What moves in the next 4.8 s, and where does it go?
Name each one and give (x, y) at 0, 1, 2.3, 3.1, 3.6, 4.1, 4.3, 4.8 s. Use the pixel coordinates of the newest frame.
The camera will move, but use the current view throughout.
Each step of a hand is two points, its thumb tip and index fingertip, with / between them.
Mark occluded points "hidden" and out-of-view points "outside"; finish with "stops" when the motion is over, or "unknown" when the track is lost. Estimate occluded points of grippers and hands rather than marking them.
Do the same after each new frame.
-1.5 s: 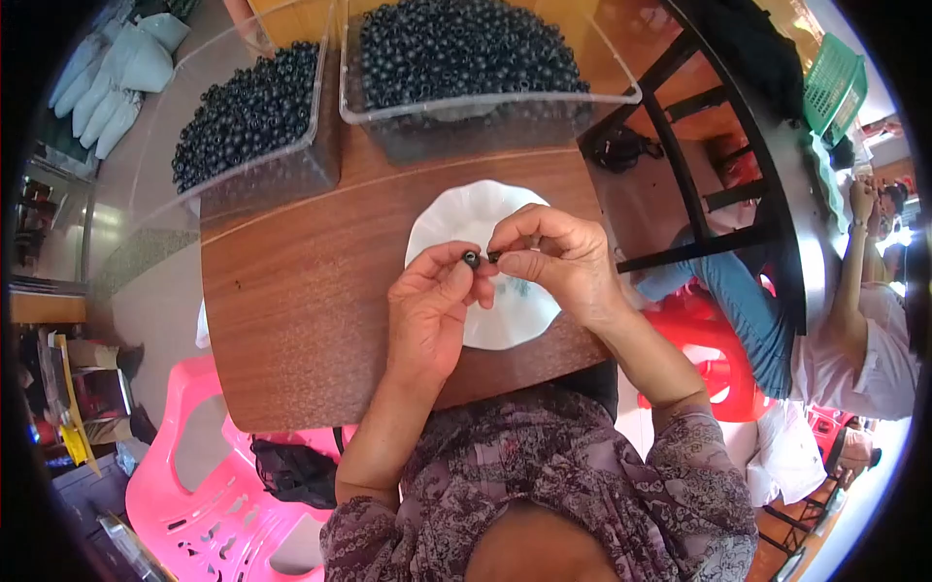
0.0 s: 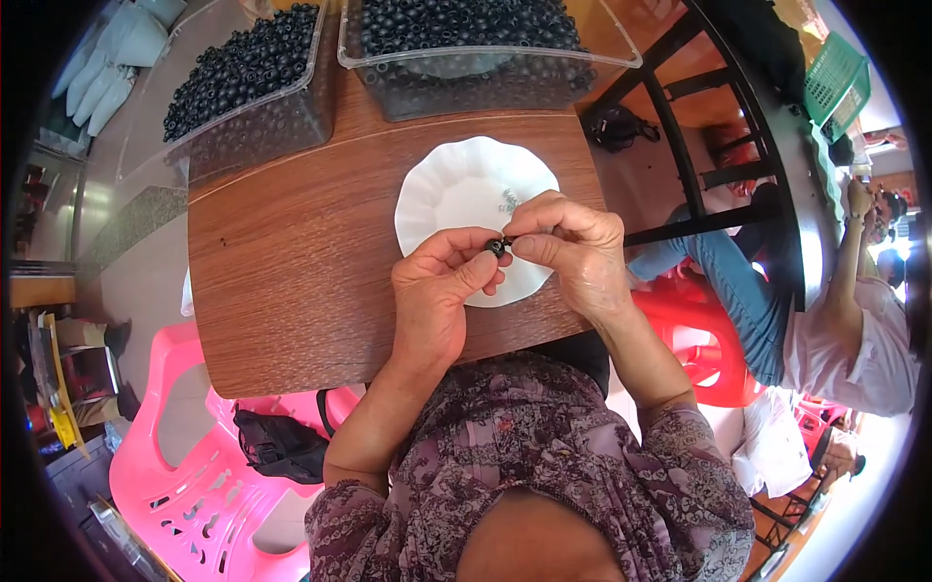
black round cord-lock shell: hidden hidden hidden hidden hidden hidden (448, 13) (471, 179)
left hand: (491, 253)/(494, 235) (496, 251)/(505, 240) (482, 250)/(494, 248) (233, 67)/(216, 34) (427, 32)/(434, 19) (421, 26)/(420, 27) (441, 13)/(445, 15) (454, 171)/(475, 165)
right hand: (518, 246)/(514, 230) (511, 263)/(514, 233) (488, 268)/(500, 240) (501, 234)/(495, 217) (515, 218)/(514, 203) (523, 224)/(523, 209) (524, 221)/(525, 208) (485, 204)/(487, 150)

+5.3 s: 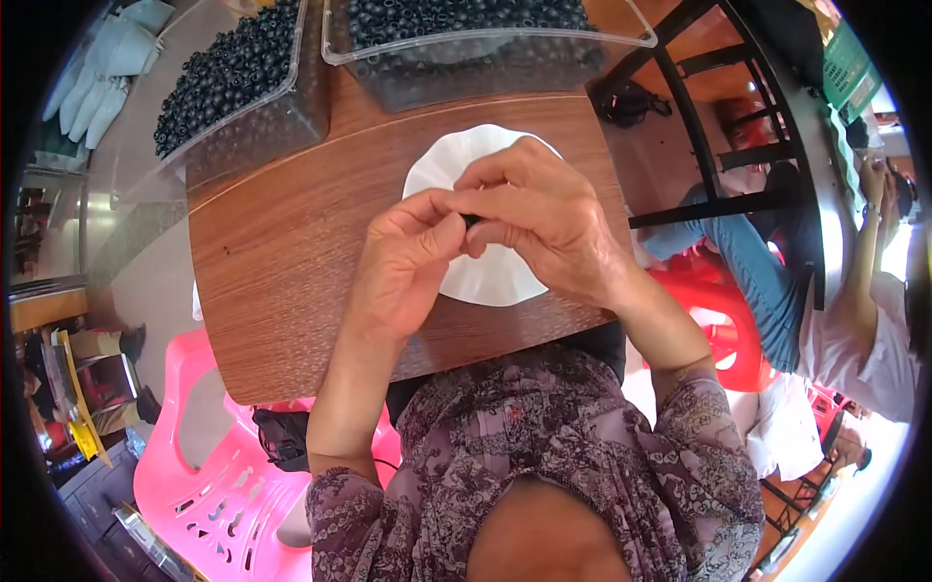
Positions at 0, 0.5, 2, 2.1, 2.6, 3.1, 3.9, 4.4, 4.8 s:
black round cord-lock shell: (470, 221) (419, 209) (414, 212) (414, 212) (421, 216) (437, 223) (465, 235) (492, 253) (493, 263)
small metal spring: hidden hidden hidden hidden hidden hidden (475, 238) (498, 257) (494, 246)
left hand: (457, 213)/(474, 204) (403, 210)/(420, 199) (400, 217)/(414, 203) (401, 215)/(415, 202) (410, 220)/(422, 206) unknown
right hand: (479, 235)/(457, 197) (525, 242)/(515, 234) (502, 223)/(499, 208) (498, 222)/(497, 209) (504, 224)/(504, 213) (494, 222)/(479, 206) (494, 246)/(490, 231) (504, 271)/(512, 253) (517, 268)/(506, 253)

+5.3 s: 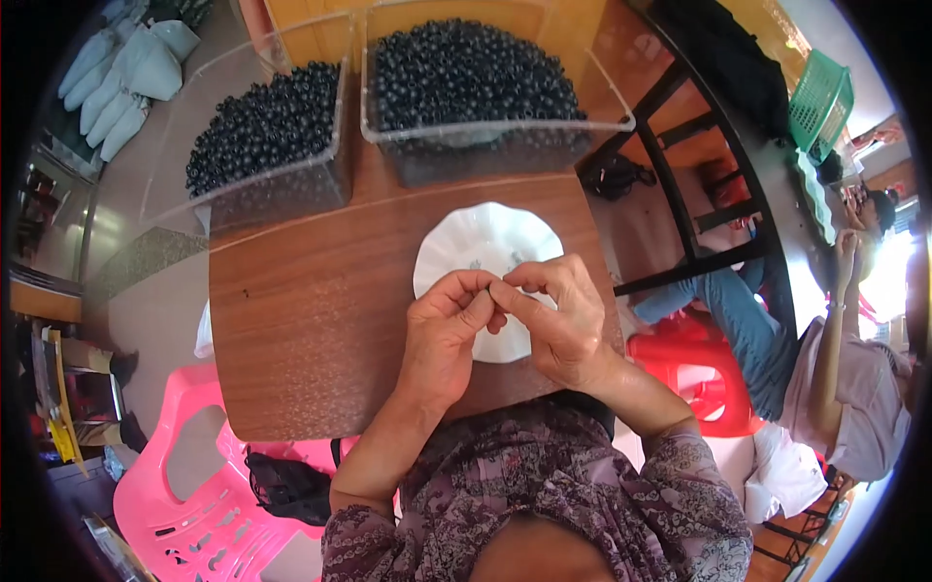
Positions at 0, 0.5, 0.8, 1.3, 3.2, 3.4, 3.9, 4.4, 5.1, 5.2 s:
black round cord-lock shell: (493, 305) (489, 290) (485, 287) (486, 291) (482, 292) (483, 294) (482, 288) (478, 285) (480, 298) (486, 305)
small metal spring: (493, 298) (489, 290) (486, 287) (487, 291) (482, 292) (483, 294) (482, 288) (478, 285) (481, 298) (487, 305)
small black plunger insert: hidden hidden hidden hidden hidden hidden hidden (490, 103) (516, 287) (520, 297)
left hand: (488, 293)/(497, 281) (480, 291)/(492, 285) (479, 290)/(489, 283) (479, 295)/(491, 287) (477, 294)/(486, 287) (476, 295)/(486, 288) (475, 292)/(485, 285) (473, 287)/(484, 280) (471, 300)/(485, 289) (476, 307)/(490, 296)
right hand: (529, 313)/(507, 286) (512, 84)/(503, 75) (464, 90)/(448, 93) (463, 92)/(448, 94) (501, 101)/(492, 116) (484, 100)/(474, 109) (453, 122)/(451, 117) (502, 101)/(490, 99) (524, 296)/(512, 280) (525, 306)/(516, 287)

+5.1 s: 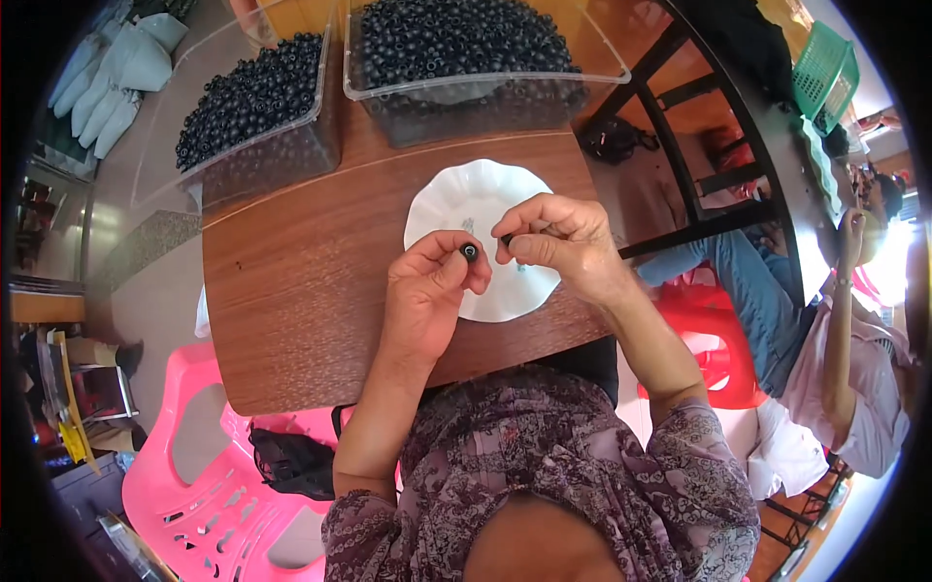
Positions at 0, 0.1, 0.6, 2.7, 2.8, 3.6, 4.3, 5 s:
black round cord-lock shell: (469, 252) (476, 259) (500, 279) (511, 262) (513, 262) (249, 90) hidden hidden
small metal spring: (470, 252) (477, 259) (501, 277) hidden hidden hidden hidden hidden
small black plunger insert: (507, 240) (511, 251) (517, 273) hidden hidden hidden hidden hidden
left hand: (459, 254)/(475, 243) (465, 262)/(480, 250) (490, 282)/(502, 269) (483, 264)/(498, 256) (485, 264)/(501, 256) (256, 93)/(245, 84) (432, 57)/(430, 54) (435, 35)/(428, 29)
right hand: (515, 249)/(503, 233) (517, 260)/(506, 239) (524, 283)/(525, 264) (507, 276)/(517, 248) (507, 278)/(516, 249) (512, 229)/(503, 209) (505, 224)/(497, 209) (489, 275)/(486, 260)

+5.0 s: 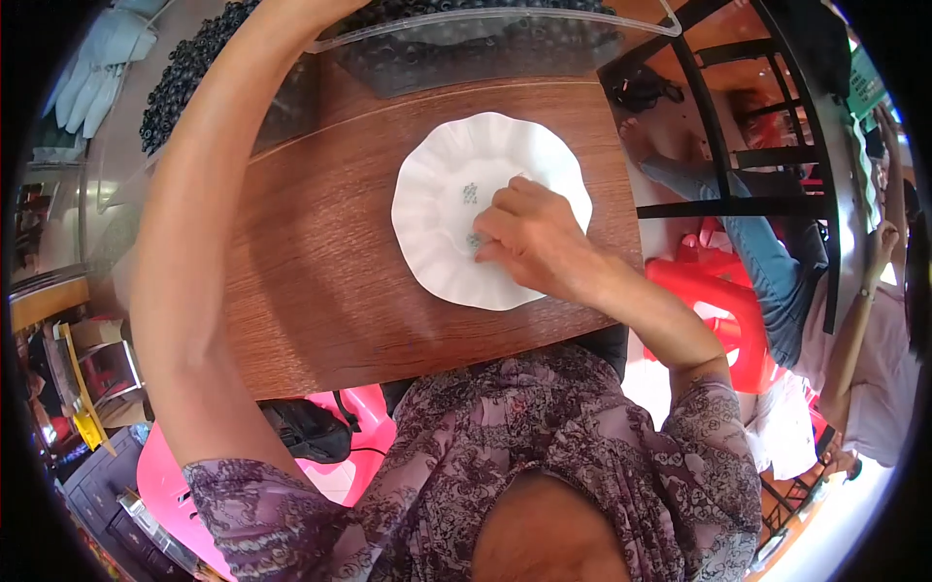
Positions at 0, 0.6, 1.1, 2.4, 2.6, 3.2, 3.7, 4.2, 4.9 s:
black round cord-lock shell: hidden (403, 235) (400, 243) (475, 242) (473, 246) (471, 256) (469, 264) stops
tangled clump of small metal springs: (473, 242) (473, 242) (473, 242) (492, 229) (493, 232) (492, 238) (491, 251) (500, 236) (494, 261)
left hand: outside (393, 224)/(406, 212) (391, 235)/(406, 223) (494, 246)/(483, 235) (489, 248)/(480, 237) (483, 251)/(483, 242) (472, 245)/(479, 249) (482, 248)/(489, 232) (484, 242)/(485, 265)
right hand: (495, 245)/(492, 229) (490, 231)/(481, 213) (486, 234)/(476, 221) (505, 220)/(500, 211) (507, 226)/(497, 218) (505, 242)/(502, 226) (508, 257)/(504, 244) (511, 244)/(510, 227) (511, 261)/(513, 249)

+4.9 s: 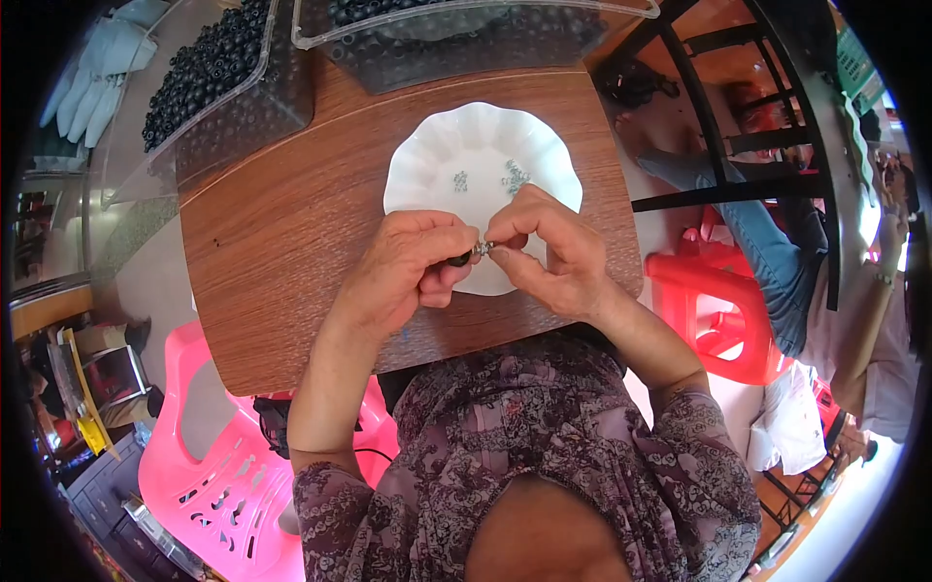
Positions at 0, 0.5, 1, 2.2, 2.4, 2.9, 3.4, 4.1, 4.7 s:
black round cord-lock shell: (459, 258) (457, 257) (456, 256) (456, 260) (457, 261) (455, 244) (454, 226) (473, 229) (481, 230)
tangled clump of small metal springs: (482, 249) (485, 220) (489, 214) (479, 228) hidden hidden hidden hidden hidden
left hand: (471, 231)/(473, 254) (477, 226)/(477, 229) (466, 217)/(470, 235) (462, 216)/(470, 252) (464, 220)/(471, 255) (455, 223)/(439, 220) (432, 207)/(462, 212) (459, 216)/(469, 215) (474, 220)/(476, 216)
right hand: (499, 249)/(500, 236) (499, 226)/(493, 212) (504, 223)/(506, 207) (502, 230)/(494, 213) (509, 221)/(501, 206) (510, 220)/(507, 209) (508, 234)/(512, 226) (504, 242)/(512, 234) (499, 242)/(513, 238)

